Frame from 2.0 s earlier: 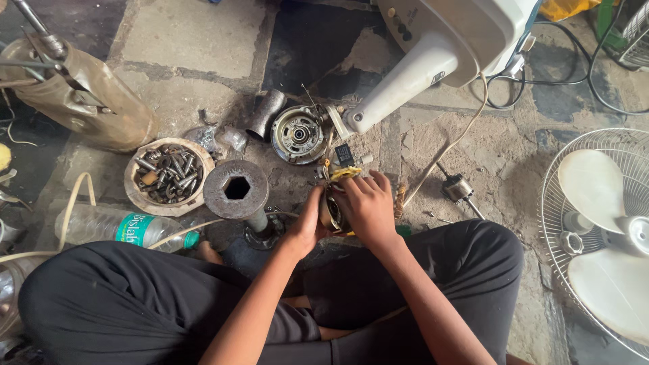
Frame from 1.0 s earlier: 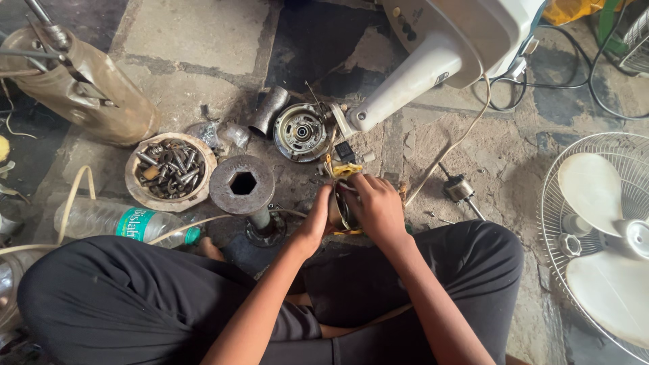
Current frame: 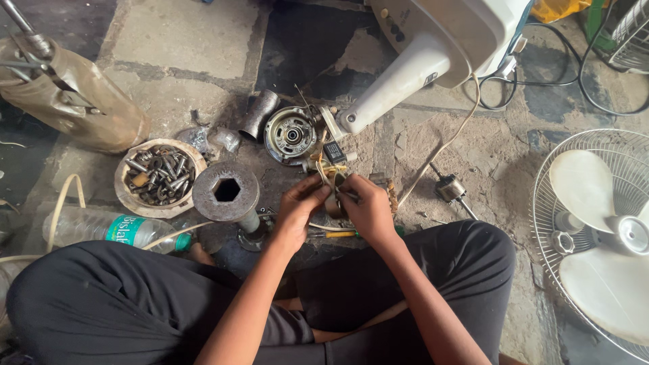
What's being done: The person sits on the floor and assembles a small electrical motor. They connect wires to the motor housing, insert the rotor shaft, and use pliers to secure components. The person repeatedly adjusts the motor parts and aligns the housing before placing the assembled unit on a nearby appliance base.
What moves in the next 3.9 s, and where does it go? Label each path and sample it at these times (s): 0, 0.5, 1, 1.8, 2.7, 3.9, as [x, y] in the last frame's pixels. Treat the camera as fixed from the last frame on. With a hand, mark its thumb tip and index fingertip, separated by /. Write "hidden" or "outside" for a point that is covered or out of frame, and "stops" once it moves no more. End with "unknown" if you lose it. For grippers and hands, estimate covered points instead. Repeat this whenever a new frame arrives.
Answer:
right hand: [340, 196]/[346, 190] [340, 199]/[337, 188] [338, 192]/[337, 187] [341, 195]/[344, 187] [341, 211]/[345, 206] [346, 213]/[347, 203]

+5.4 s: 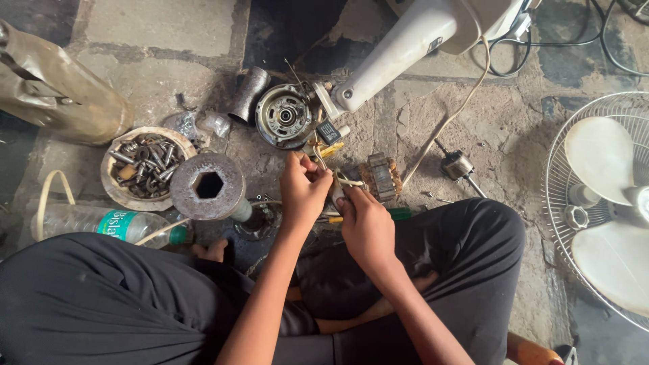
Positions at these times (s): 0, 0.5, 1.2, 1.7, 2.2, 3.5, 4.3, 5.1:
round metal motor end cover: [339, 198] [342, 197] [346, 196] [360, 202] [365, 207] [340, 190] [337, 186] [332, 187]
copper-wound motor stator: [381, 176] [381, 176] [381, 176] [381, 176] [384, 177] [373, 194] [365, 185] [357, 183]
wire bundle with red connectors: [323, 166] [326, 171] [324, 168] [328, 170] [327, 169] [308, 155] stops
left hand: [328, 171]/[311, 167] [319, 164]/[297, 161] [333, 174]/[328, 176] [331, 167]/[331, 169] [355, 191]/[344, 183] [338, 195]/[349, 156] [332, 165]/[344, 155] [318, 156]/[339, 152]
right hand: [342, 201]/[344, 189] [356, 194]/[354, 196] [353, 202]/[355, 199] [382, 196]/[381, 195] [357, 220]/[371, 204] [366, 185]/[381, 156] [347, 206]/[381, 155] [341, 198]/[371, 154]

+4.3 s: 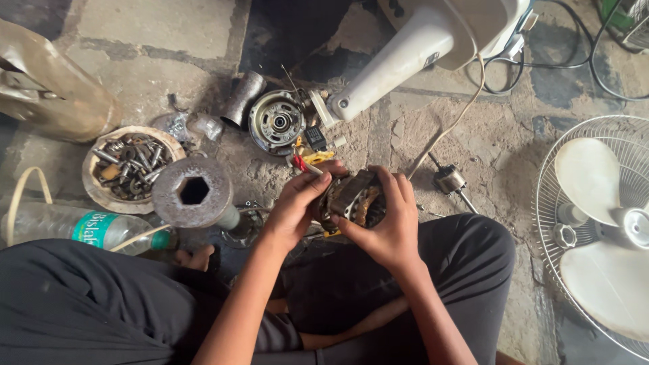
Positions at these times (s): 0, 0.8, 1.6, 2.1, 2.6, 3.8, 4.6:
round metal motor end cover: [329, 198] [323, 198] [333, 208] [337, 211] [339, 212] [334, 219] [335, 225]
copper-wound motor stator: [357, 199] [348, 197] [352, 204] [352, 208] [355, 209] [348, 221] [347, 225]
left hand: [325, 176]/[337, 167] [311, 166]/[333, 163] [329, 176]/[341, 179] [335, 182]/[348, 183] [335, 183]/[346, 183] [337, 181]/[348, 189] [341, 187]/[346, 201]
right hand: [338, 218]/[374, 168] [332, 209]/[364, 166] [341, 206]/[362, 171] [340, 214]/[370, 171] [341, 212]/[373, 171] [336, 263]/[347, 186] [337, 254]/[348, 193]

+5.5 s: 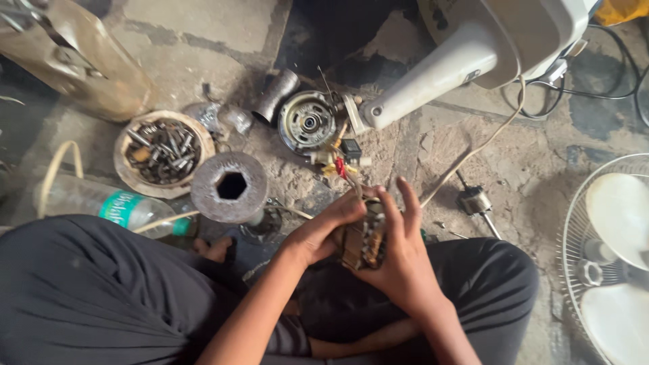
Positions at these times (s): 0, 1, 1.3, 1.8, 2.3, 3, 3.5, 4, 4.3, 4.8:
round metal motor end cover: [342, 231] [343, 200] [343, 207] [349, 197] hidden hidden hidden hidden hidden [345, 189]
copper-wound motor stator: [364, 233] [367, 209] [367, 213] [367, 204] [353, 201] [352, 203] [342, 204] [344, 204] [348, 206] [377, 199]
left hand: [364, 205]/[378, 190] [354, 189]/[362, 176] [354, 189]/[363, 183] [365, 201]/[363, 177] [331, 188]/[338, 162] [345, 188]/[336, 174] [327, 176]/[339, 171] [330, 178]/[336, 171] [336, 178]/[335, 172] [324, 163]/[358, 166]
right hand: [348, 263]/[383, 190] [356, 249]/[388, 190] [352, 246]/[385, 194] [348, 231]/[386, 178] [386, 198]/[375, 189] [377, 203]/[379, 189] [367, 200]/[369, 186] [369, 193]/[366, 181] [373, 195]/[367, 189] [400, 190]/[383, 185]

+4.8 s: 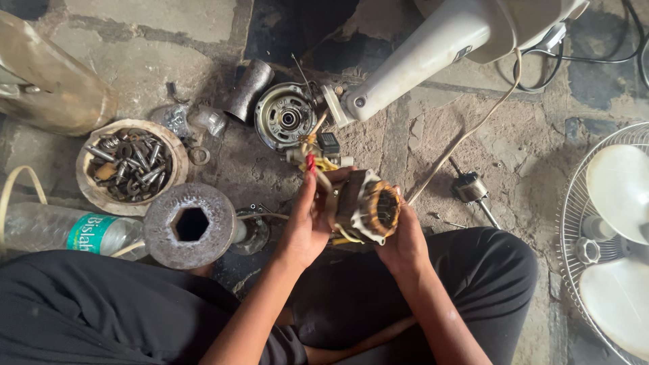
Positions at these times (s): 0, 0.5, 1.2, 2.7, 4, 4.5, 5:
round metal motor end cover: [336, 203] [348, 205] [336, 208] [339, 220] [341, 223] [338, 225] [347, 219]
copper-wound motor stator: [371, 207] [379, 210] [361, 204] [358, 212] [344, 244] [341, 242] [357, 239]
left hand: [309, 178]/[348, 174] [343, 208]/[357, 178] [309, 183]/[341, 172] [369, 251]/[337, 204] [313, 208]/[325, 226] [311, 202]/[316, 224] [304, 210]/[339, 198]
right hand: [395, 191]/[377, 187] [393, 200]/[373, 193] [385, 196]/[363, 188] [393, 201]/[373, 197] [371, 200]/[349, 211] [365, 200]/[348, 212] [392, 205]/[361, 200]

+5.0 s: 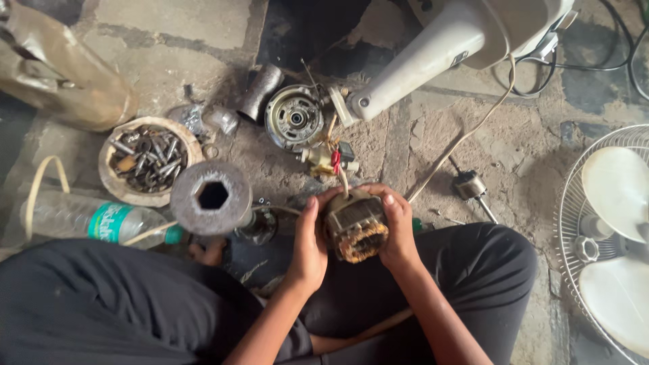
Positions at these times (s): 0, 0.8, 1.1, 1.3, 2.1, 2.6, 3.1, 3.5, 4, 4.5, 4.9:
round metal motor end cover: [349, 211] [355, 216] [348, 215] [344, 211] [341, 226] [332, 231] [335, 225] [330, 227] [336, 224] [330, 224] [328, 223]
copper-wound motor stator: [358, 230] [375, 226] [369, 226] [358, 228] [348, 234] [334, 230] [339, 222] stops
rotor with steel shaft: [469, 185] [469, 185] [469, 185] [469, 185] [469, 185] [462, 189] [465, 176] [463, 173] [455, 175] [384, 232] [341, 234]
left hand: [309, 201]/[342, 192] [334, 208]/[356, 186] [362, 224]/[348, 190] [340, 205]/[340, 194] [307, 198]/[343, 202] [302, 201]/[337, 193] [307, 198]/[334, 192] [302, 200]/[325, 194] [309, 199]/[331, 196] [304, 199]/[328, 194] [302, 197]/[324, 191]
right hand: [391, 198]/[363, 195] [408, 188]/[365, 196] [398, 190]/[360, 195] [382, 192]/[357, 197] [365, 187]/[360, 202] [454, 209]/[478, 184] [473, 181]/[486, 185] [477, 190]/[471, 192] [477, 195]/[473, 189] [443, 240]/[422, 228] [388, 255]/[380, 253]

